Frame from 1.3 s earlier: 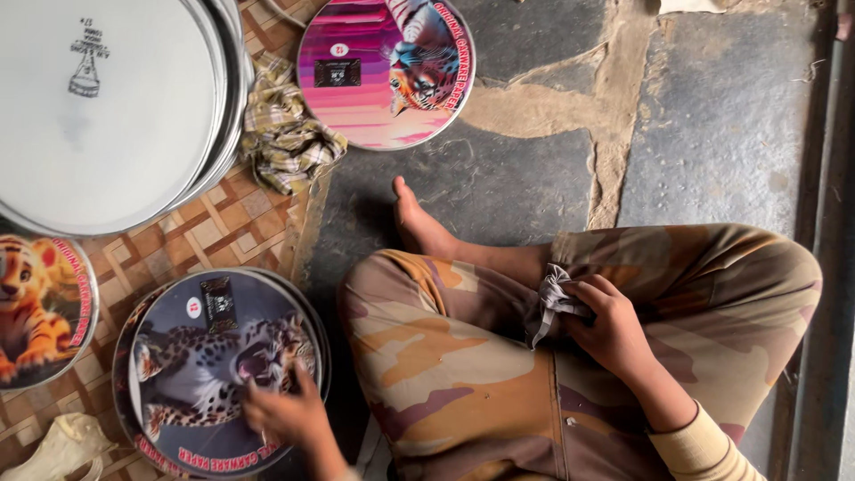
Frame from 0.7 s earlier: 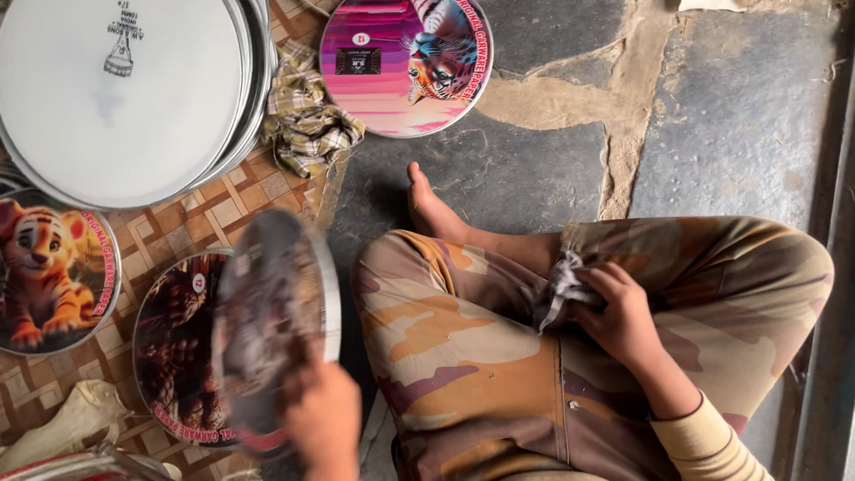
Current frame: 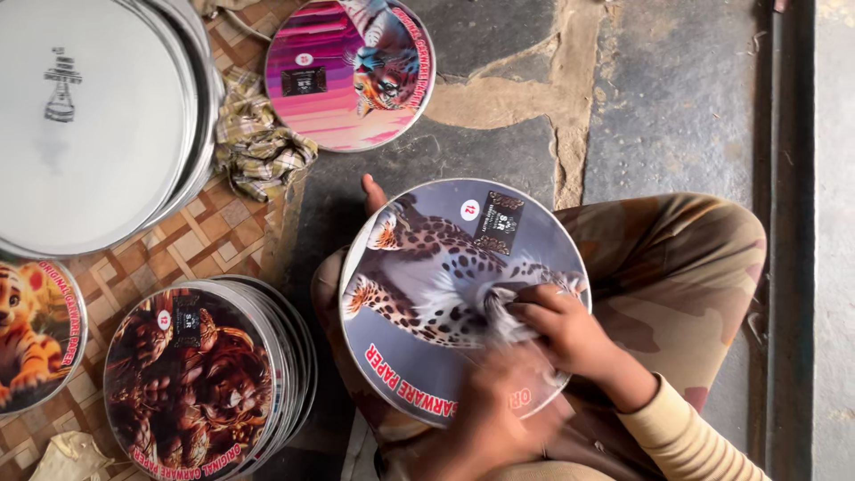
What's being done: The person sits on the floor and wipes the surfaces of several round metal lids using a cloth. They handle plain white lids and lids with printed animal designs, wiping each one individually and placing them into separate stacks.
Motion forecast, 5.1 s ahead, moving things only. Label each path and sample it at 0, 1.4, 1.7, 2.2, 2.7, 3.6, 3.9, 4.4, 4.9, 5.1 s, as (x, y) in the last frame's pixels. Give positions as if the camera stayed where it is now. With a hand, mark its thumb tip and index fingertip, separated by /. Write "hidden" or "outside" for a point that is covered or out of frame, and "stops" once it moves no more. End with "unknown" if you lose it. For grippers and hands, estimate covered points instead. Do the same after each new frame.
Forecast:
leopard print round lid: (465, 302) (560, 268) (559, 266) (551, 265) (561, 258) (553, 258) (552, 261) (549, 265) (552, 265) (554, 259)
small grey wiping cloth: (508, 314) (480, 176) (443, 261) (433, 234) (438, 282) (501, 240) (520, 238) (551, 240) (530, 248) (447, 322)
left hand: (533, 388)/(519, 358) (421, 203)/(429, 225) (420, 206)/(433, 217) (414, 211)/(429, 212) (420, 202)/(434, 205) (437, 207)/(429, 199) (433, 210)/(427, 202) (438, 209)/(428, 200) (440, 211)/(432, 203) (443, 208)/(436, 210)
right hand: (525, 335)/(514, 303) (481, 206)/(473, 191) (451, 288)/(432, 275) (443, 255)/(424, 237) (460, 303)/(451, 287) (543, 291)/(538, 280) (536, 276)/(530, 256) (571, 251)/(576, 224) (505, 299)/(491, 266) (483, 341)/(455, 312)

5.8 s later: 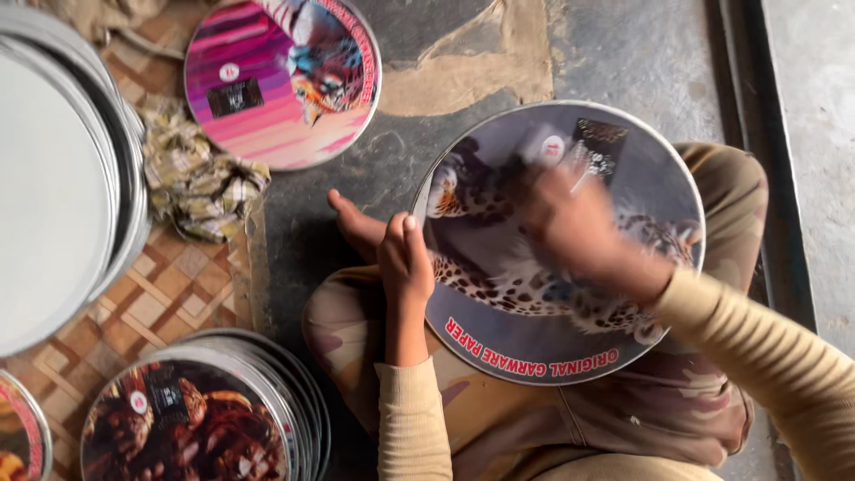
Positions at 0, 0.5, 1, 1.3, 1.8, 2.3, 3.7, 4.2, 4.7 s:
leopard print round lid: (557, 242) (560, 233) (547, 237) (550, 240) (492, 225) (606, 246) (573, 237) (586, 245) (585, 244)
small grey wiping cloth: (532, 163) (506, 351) (550, 279) (626, 234) (602, 264) (798, 239) (686, 125) (523, 243) (452, 226)
left hand: (410, 219)/(420, 224) (414, 216)/(415, 230) (419, 214)/(412, 225) (422, 214)/(416, 227) (372, 271)/(355, 240) (636, 360)/(647, 351) (428, 241)/(434, 259) (440, 238)/(438, 253) (442, 250)/(433, 240)
right hand: (549, 222)/(541, 202) (527, 382)/(499, 369) (567, 331)/(549, 313) (631, 290)/(605, 266) (612, 304)/(593, 284) (784, 270)/(801, 264) (668, 182)/(655, 145) (542, 270)/(518, 254) (473, 260)/(448, 236)

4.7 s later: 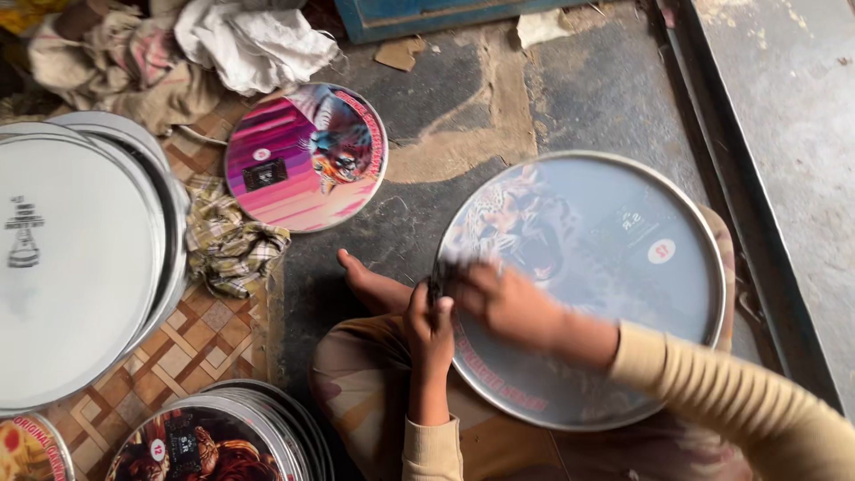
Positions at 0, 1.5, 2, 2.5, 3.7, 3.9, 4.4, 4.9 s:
leopard print round lid: (581, 290) (581, 291) (343, 166) (333, 153) (313, 147) stops
dark muscular lion print round lid: (196, 448) (196, 448) (196, 448) (196, 448) outside outside (202, 477) (196, 477)
small grey wiping cloth: (457, 271) (662, 322) (615, 297) (625, 283) (614, 305) (614, 306) (616, 298) (611, 304)
left hand: (447, 294)/(440, 284) (452, 283)/(443, 281) (312, 240)/(301, 228) (386, 202)/(392, 177) (305, 447)/(257, 460) (302, 454)/(272, 460) (210, 451)/(170, 473) outside
right hand: (477, 303)/(452, 281) (670, 368)/(645, 346) (631, 325)/(615, 312) (641, 315)/(624, 295) (627, 337)/(612, 316) stops

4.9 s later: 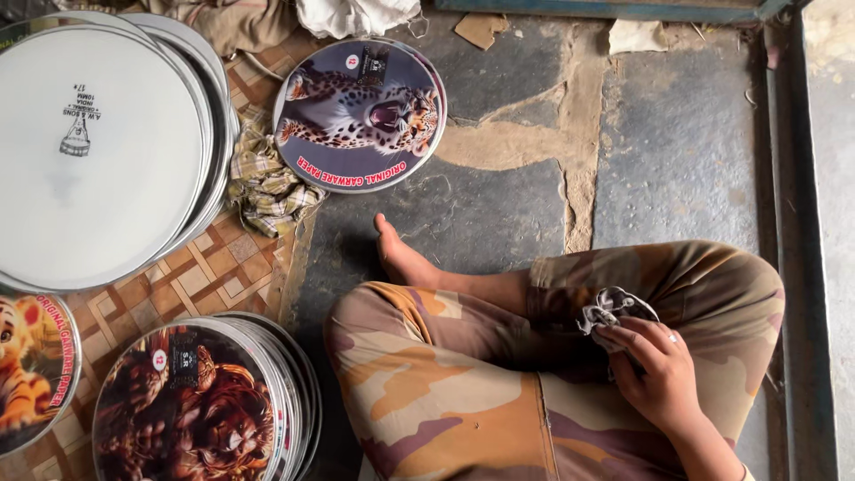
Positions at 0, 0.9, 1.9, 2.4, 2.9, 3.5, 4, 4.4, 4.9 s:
dark muscular lion print round lid: (186, 409) (168, 238) (551, 268) (550, 259) (542, 252) (547, 251) (540, 264) (544, 261) (555, 262)
small grey wiping cloth: (612, 315) (621, 307) (520, 257) (488, 283) (466, 254) (677, 214) (552, 272) (508, 296) (597, 173)
left hand: (158, 430)/(134, 452) (81, 392)/(92, 394) (416, 241)/(401, 222) (400, 241)/(396, 219) (398, 256)/(378, 212) (412, 245)/(420, 241) (408, 246)/(394, 232) (407, 248)/(380, 221) (421, 244)/(423, 241)
right hand: (618, 347)/(607, 322) (627, 340)/(617, 317) (495, 304)/(483, 276) (463, 330)/(439, 292) (433, 273)/(412, 237) (640, 249)/(657, 203) (566, 331)/(546, 274) (500, 340)/(482, 309) (577, 228)/(575, 180)

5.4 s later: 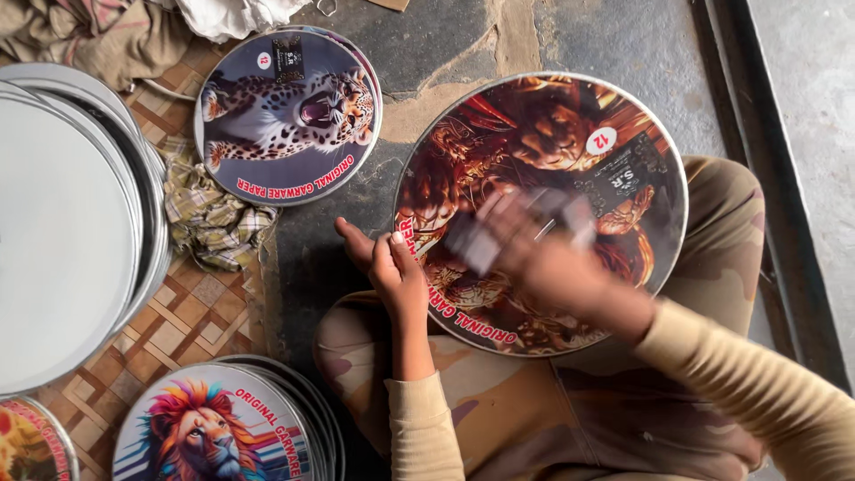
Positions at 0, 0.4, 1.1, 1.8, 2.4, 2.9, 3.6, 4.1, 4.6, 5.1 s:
dark muscular lion print round lid: (540, 214) (533, 223) (515, 196) (576, 286) (540, 237) (540, 241) (538, 237) (541, 247) (542, 237) (542, 239)
small grey wiping cloth: (524, 224) (676, 223) (729, 140) (731, 151) (745, 151) (520, 240) (483, 280) (502, 183) (530, 118) (562, 339)
left hand: (397, 239)/(394, 233) (388, 241)/(382, 232) (313, 294)/(345, 239) (441, 266)/(393, 211) (400, 241)/(399, 244) (401, 246)/(396, 244) (403, 241)/(399, 242) (405, 249)/(403, 248) (403, 247)/(398, 242) (402, 247)/(402, 242)
right hand: (527, 280)/(513, 251) (628, 242)/(630, 202) (713, 157)/(700, 143) (779, 142)/(727, 172) (725, 166)/(717, 143) (498, 300)/(464, 285) (473, 301)/(451, 273) (470, 214)/(457, 166) (515, 151)/(502, 119) (570, 360)/(548, 337)

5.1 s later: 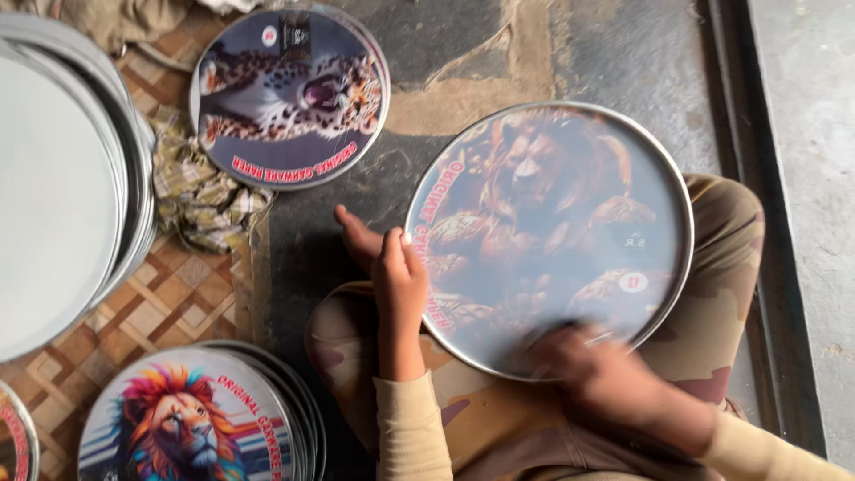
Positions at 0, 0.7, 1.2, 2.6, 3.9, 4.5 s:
dark muscular lion print round lid: (549, 240) (515, 198) (504, 187) (508, 180) (506, 186) (518, 182)
small grey wiping cloth: (561, 341) (479, 100) (617, 234) (520, 79) (474, 90) (468, 262)
left hand: (406, 237)/(405, 231) (385, 230)/(379, 224) (374, 227)/(367, 219) (433, 215)/(389, 227) (402, 220)/(388, 231) (399, 224)/(390, 225)
right hand: (567, 362)/(548, 339) (486, 121)/(472, 99) (618, 247)/(609, 228) (523, 103)/(516, 68) (479, 113)/(483, 75) (473, 279)/(445, 265)

